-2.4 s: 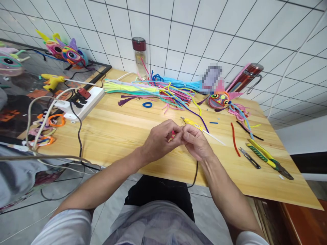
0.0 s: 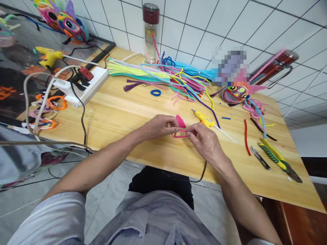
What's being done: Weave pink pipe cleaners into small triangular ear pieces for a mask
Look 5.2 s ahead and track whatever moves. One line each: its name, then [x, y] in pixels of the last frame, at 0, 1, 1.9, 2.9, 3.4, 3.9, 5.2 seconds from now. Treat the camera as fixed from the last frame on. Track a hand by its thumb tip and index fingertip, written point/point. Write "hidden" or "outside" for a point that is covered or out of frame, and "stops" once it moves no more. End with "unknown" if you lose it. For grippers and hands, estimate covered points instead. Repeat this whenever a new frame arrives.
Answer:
pink pipe cleaner triangle frame: [180, 133] [187, 120] [180, 129] [178, 128] [176, 125] stops
left hand: [180, 131]/[176, 132] [183, 120]/[177, 122] [182, 119]/[182, 118] [183, 120]/[177, 126] [177, 113]/[173, 121] [179, 114]/[177, 121] [179, 113]/[174, 121]
right hand: [188, 132]/[187, 134] [192, 117]/[189, 119] [182, 126]/[183, 127] [181, 126]/[181, 128] [181, 128]/[183, 134] stops

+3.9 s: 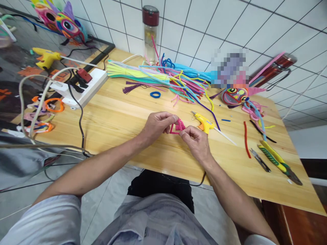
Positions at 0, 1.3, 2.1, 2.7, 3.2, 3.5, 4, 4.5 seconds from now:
pink pipe cleaner triangle frame: [176, 128] [176, 128] [187, 121] [190, 120] [193, 130] [191, 132] [192, 134] [189, 123]
left hand: [179, 117]/[177, 124] [179, 116]/[174, 124] [183, 129]/[179, 130] [185, 126]/[179, 127] [192, 136]/[182, 133] [190, 136]/[182, 135] [189, 134]/[184, 129] [185, 125]/[179, 123]
right hand: [181, 133]/[182, 139] [182, 132]/[184, 138] [185, 126]/[188, 133] [184, 127]/[186, 131] [187, 128]/[186, 132] [186, 129]/[185, 130] [191, 126]/[191, 130] [189, 129]/[186, 133]

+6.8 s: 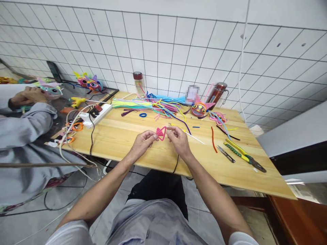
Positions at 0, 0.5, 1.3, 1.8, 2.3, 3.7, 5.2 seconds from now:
pink pipe cleaner triangle frame: [162, 133] [152, 103] [154, 113] [155, 112] [155, 112] [155, 113] [165, 119]
long pink pipe cleaner: hidden hidden hidden hidden [168, 108] [199, 124] [174, 128]
left hand: [159, 136]/[156, 139] [152, 104]/[149, 108] [152, 113]/[151, 117] [152, 114]/[152, 117] [152, 114]/[152, 117] [152, 114]/[152, 117] [161, 120]/[161, 124]
right hand: [167, 131]/[167, 131] [181, 123]/[180, 127] [177, 106]/[178, 107] [174, 108]/[175, 109] [171, 107]/[172, 108] [193, 113]/[188, 108] [164, 125]/[167, 127]

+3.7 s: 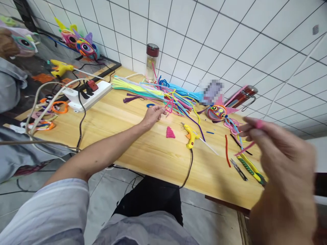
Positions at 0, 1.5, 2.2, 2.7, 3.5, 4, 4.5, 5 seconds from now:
pink pipe cleaner triangle frame: [169, 108] [183, 119] [181, 118] [179, 117] [173, 108] [173, 110] [176, 112] [178, 114]
long pink pipe cleaner: [248, 146] [196, 134] [201, 128] [216, 137] [216, 134] stops
yellow hot glue gun: [191, 135] [191, 135] [191, 135] [191, 135] [203, 128] [194, 126] [194, 130] [193, 131]
left hand: [166, 108]/[164, 111] [180, 120]/[177, 124] [178, 120]/[175, 123] [176, 121]/[173, 120] [169, 110]/[167, 113] [171, 112]/[168, 115] [173, 115]/[170, 118] [175, 116]/[171, 119]
right hand: [242, 129]/[236, 118] [181, 126]/[183, 129] [189, 125]/[190, 127] [200, 134]/[201, 136] [201, 136]/[204, 137] [190, 129]/[187, 130] [189, 132]/[185, 134] [187, 134]/[184, 136]

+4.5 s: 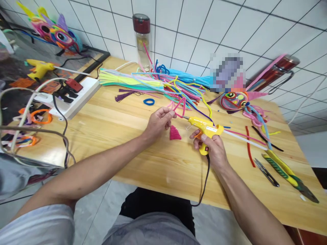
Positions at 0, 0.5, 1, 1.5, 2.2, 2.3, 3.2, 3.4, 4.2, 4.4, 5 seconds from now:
right hand: [199, 134]/[194, 135] [196, 136]/[192, 138] [195, 136]/[193, 138] [194, 136]/[193, 139] [195, 137]/[193, 139] [195, 137]/[193, 139] [195, 137]/[196, 142] stops

